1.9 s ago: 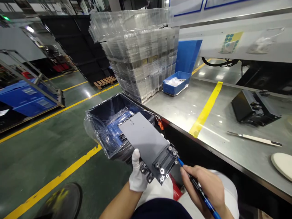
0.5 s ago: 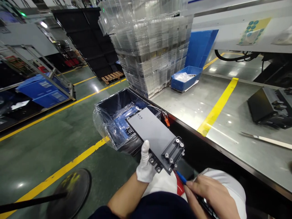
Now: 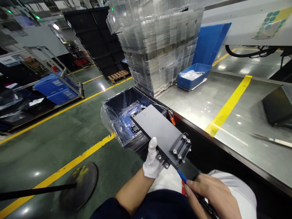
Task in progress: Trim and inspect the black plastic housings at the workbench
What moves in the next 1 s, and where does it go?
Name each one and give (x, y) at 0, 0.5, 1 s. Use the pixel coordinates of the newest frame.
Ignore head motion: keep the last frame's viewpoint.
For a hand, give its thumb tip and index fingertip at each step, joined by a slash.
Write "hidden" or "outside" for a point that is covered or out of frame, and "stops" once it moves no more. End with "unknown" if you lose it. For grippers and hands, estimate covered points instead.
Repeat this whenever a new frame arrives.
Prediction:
blue and black pen-shaped tool: (197, 195) (184, 185) (198, 179)
right hand: (188, 182)/(184, 186) (174, 172)/(172, 176) (187, 168)/(185, 169)

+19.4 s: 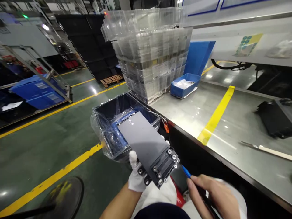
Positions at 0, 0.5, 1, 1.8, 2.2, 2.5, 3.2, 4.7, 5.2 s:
black plastic housing: (147, 146) (150, 147) (153, 145) (155, 145) (156, 146) (157, 145) (155, 145) (185, 177) (176, 159)
blue and black pen-shaped tool: (199, 190) (202, 194) (200, 206) (187, 206) (179, 203) (174, 198) (202, 205) (243, 183) (225, 186)
left hand: (130, 151)/(152, 141) (136, 151)/(155, 145) (143, 148)/(159, 144) unknown
right hand: (192, 181)/(192, 183) (192, 181)/(191, 184) (190, 191)/(188, 196) (179, 196)/(178, 201) (171, 192)/(169, 197) (166, 187)/(165, 193) (190, 189)/(190, 193) (207, 152)/(207, 155) (193, 160)/(191, 162)

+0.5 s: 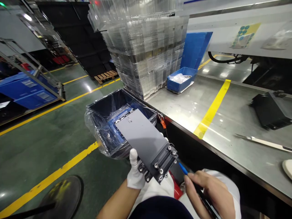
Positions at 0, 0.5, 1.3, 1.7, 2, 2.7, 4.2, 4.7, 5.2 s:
black plastic housing: (145, 144) (148, 142) (150, 142) (151, 142) (153, 142) (150, 142) (180, 172) (172, 154) (164, 140)
blue and black pen-shaped tool: (197, 189) (194, 200) (182, 201) (174, 199) (169, 195) (197, 200) (238, 177) (220, 182) (216, 194)
left hand: (131, 148)/(150, 141) (138, 146)/(155, 141) unknown
right hand: (187, 176)/(186, 179) (185, 186)/(183, 192) (174, 191)/(173, 197) (166, 188)/(164, 193) (161, 183)/(160, 190) (185, 184)/(185, 188) (203, 147)/(202, 150) (188, 156)/(185, 159) (204, 184)/(204, 186)

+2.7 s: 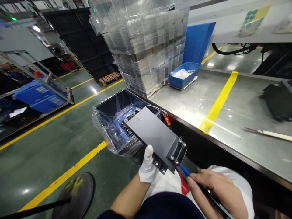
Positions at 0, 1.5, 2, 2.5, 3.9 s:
black plastic housing: (155, 137) (186, 165) (177, 148) (169, 135) (172, 136)
blue and black pen-shaped tool: (203, 190) (246, 167) (226, 171) (223, 185) (200, 196)
left hand: (149, 144)/(164, 140) (179, 184)/(192, 156) unknown
right hand: (192, 176)/(191, 180) (208, 139)/(207, 142) (192, 148)/(190, 150) (211, 176)/(211, 178) (189, 184)/(187, 190)

